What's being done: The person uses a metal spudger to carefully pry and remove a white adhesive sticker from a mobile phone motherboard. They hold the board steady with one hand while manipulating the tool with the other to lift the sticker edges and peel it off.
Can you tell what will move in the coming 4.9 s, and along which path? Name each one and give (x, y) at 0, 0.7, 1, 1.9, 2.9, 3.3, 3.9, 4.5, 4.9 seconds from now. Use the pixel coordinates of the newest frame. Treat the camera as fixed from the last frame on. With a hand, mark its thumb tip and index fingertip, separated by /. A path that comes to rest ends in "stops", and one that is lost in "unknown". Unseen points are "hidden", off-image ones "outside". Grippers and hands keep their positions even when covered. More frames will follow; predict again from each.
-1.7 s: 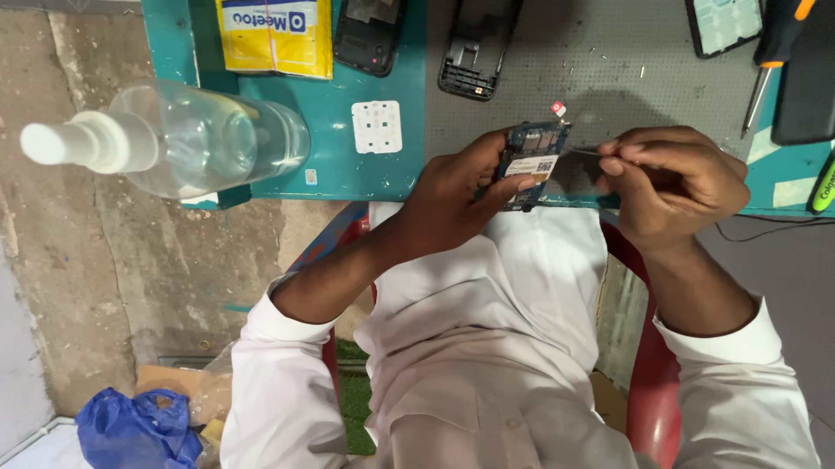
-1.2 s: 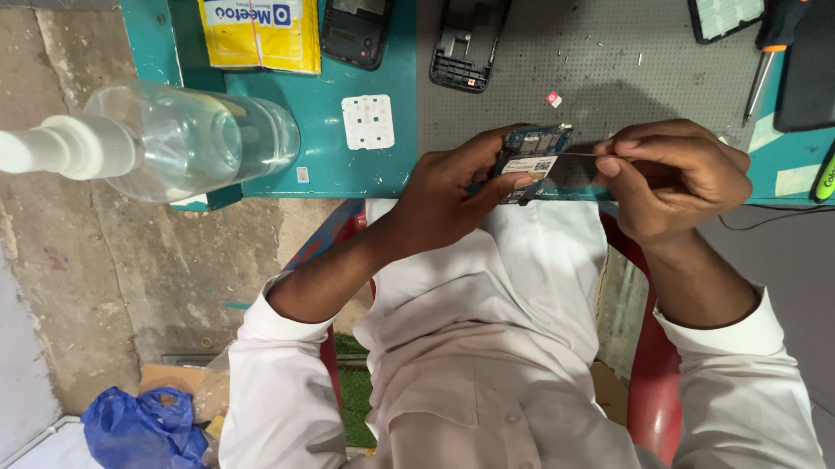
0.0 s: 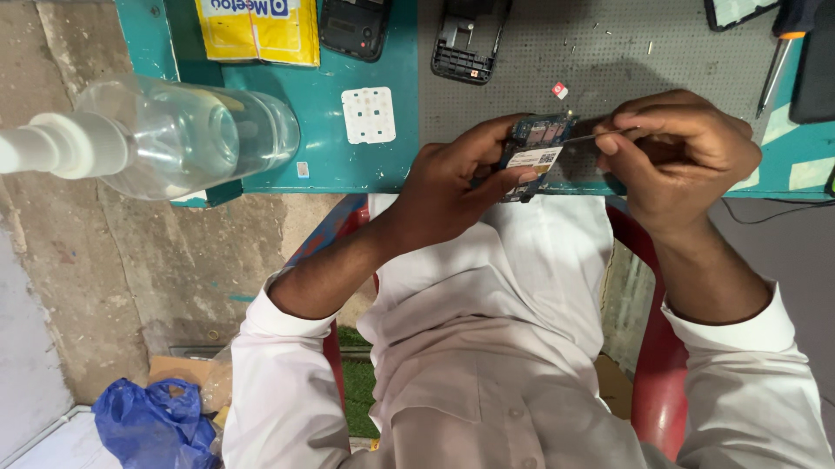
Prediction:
left hand: (526, 173)/(529, 115) (529, 176)/(530, 134) (527, 173)/(528, 133) (519, 168)/(520, 134) (514, 172)/(527, 128) (519, 175)/(536, 133) (520, 175)/(531, 133) stops
right hand: (604, 123)/(626, 114) (603, 121)/(621, 109) (604, 121)/(621, 109) (603, 125)/(622, 118) (597, 137)/(620, 136) (597, 135)/(622, 132) (596, 132)/(618, 130) (597, 126)/(615, 130) (599, 135)/(632, 133)

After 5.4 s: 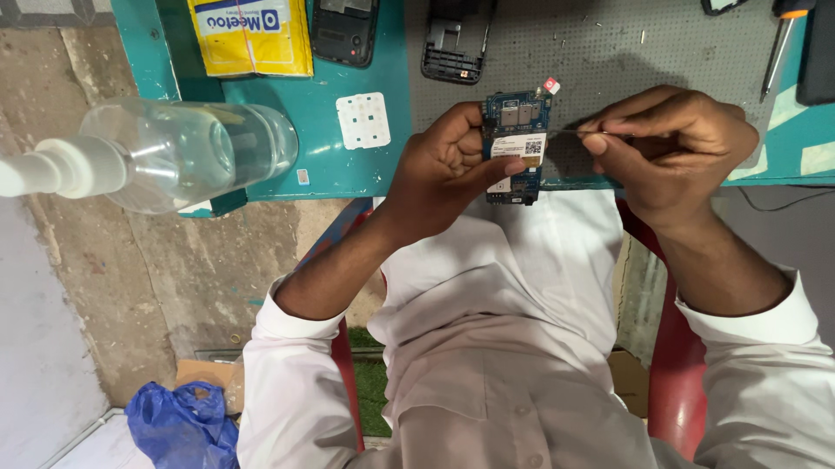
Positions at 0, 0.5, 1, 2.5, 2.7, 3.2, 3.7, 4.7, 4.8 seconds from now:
blue phone motherboard with white label: (517, 147) (518, 146) (520, 140) (519, 124) (518, 123) (522, 126) (524, 152) (511, 111) (513, 111)
flat metal spudger blade: (564, 132) (573, 123) (570, 118) (517, 156) (517, 154) (527, 159) (549, 172) (567, 130) (556, 144)
left hand: (516, 163)/(513, 123) (515, 162)/(515, 114) (514, 161)/(516, 105) (483, 128)/(505, 84) (483, 128)/(505, 80) (481, 137)/(500, 117) (492, 177)/(492, 132) (501, 147)/(470, 69) (501, 151)/(466, 66)
right hand: (594, 128)/(628, 131) (605, 120)/(636, 120) (601, 118)/(626, 117) (533, 175)/(549, 185) (534, 173)/(547, 183) (545, 162)/(566, 178) (574, 160)/(594, 168) (585, 136)/(608, 141) (568, 150)/(594, 158)

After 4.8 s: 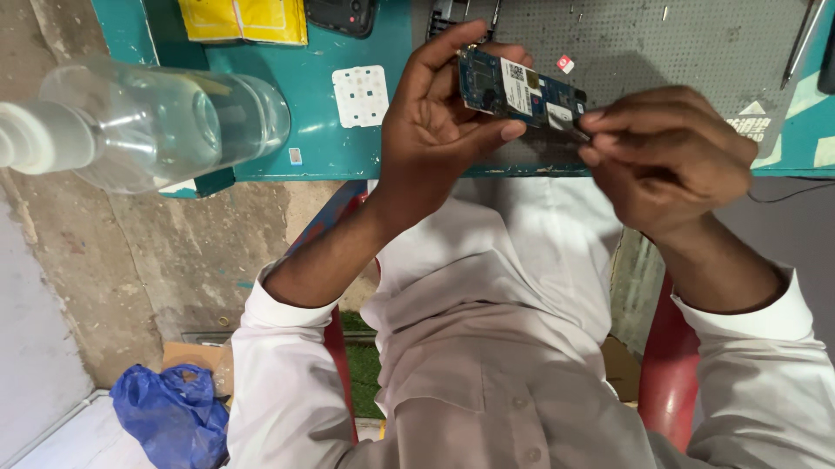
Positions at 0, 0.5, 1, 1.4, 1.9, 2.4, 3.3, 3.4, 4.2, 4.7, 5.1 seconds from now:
blue phone motherboard with white label: (524, 91) (524, 96) (524, 100) (525, 99) (530, 107) (529, 104) (530, 111) (529, 110) (529, 107) stops
flat metal spudger blade: (569, 128) (547, 137) (546, 134) (546, 138) (549, 149) stops
left hand: (510, 134)/(475, 40) (516, 133)/(478, 40) (505, 128)/(475, 42) (505, 130)/(470, 40) (510, 142)/(487, 63) (508, 149)/(484, 93) stops
right hand: (582, 135)/(610, 143) (567, 150)/(573, 156) (563, 153)/(575, 159) (563, 155)/(576, 154) (563, 161)/(581, 164) (560, 171)/(588, 178) (561, 170)/(585, 178) (561, 168)/(584, 179) (562, 169)/(584, 179) (562, 165)/(589, 183) (569, 160)/(592, 179)

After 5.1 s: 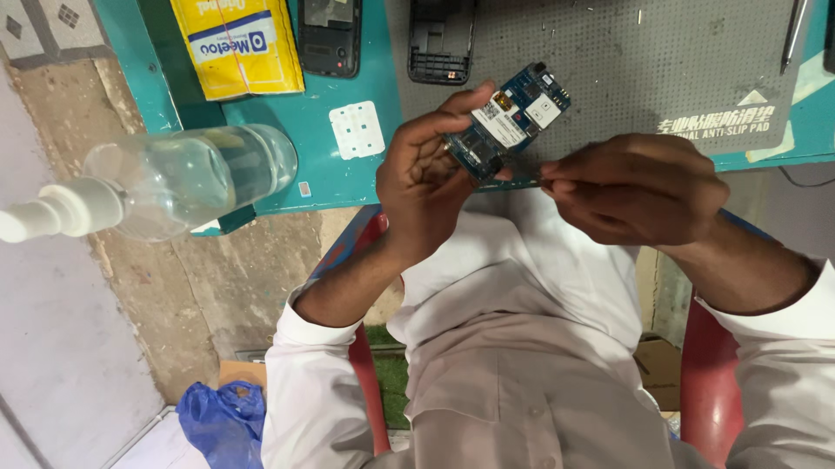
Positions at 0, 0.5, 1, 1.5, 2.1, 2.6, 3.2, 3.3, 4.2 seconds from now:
blue phone motherboard with white label: (506, 120) (499, 102) (471, 107) (489, 113) (492, 120) (507, 136) (524, 133) (527, 135) (532, 125)
flat metal spudger blade: (524, 169) (656, 49) (700, 57) stops
left hand: (488, 162)/(463, 118) (468, 135)/(434, 53) (421, 128)/(414, 51) (436, 129)/(432, 46) (442, 138)/(435, 50) (455, 162)/(457, 62) (470, 171)/(484, 66) (473, 167)/(491, 73) (463, 140)/(498, 106)
right hand: (547, 172)/(571, 189) (691, 64)/(695, 43) (830, 127)/(833, 115) (524, 426)/(519, 367) (499, 415)/(486, 332) (544, 202)/(621, 102) (562, 192)/(632, 120) (559, 192)/(634, 125) (551, 182)/(599, 157)

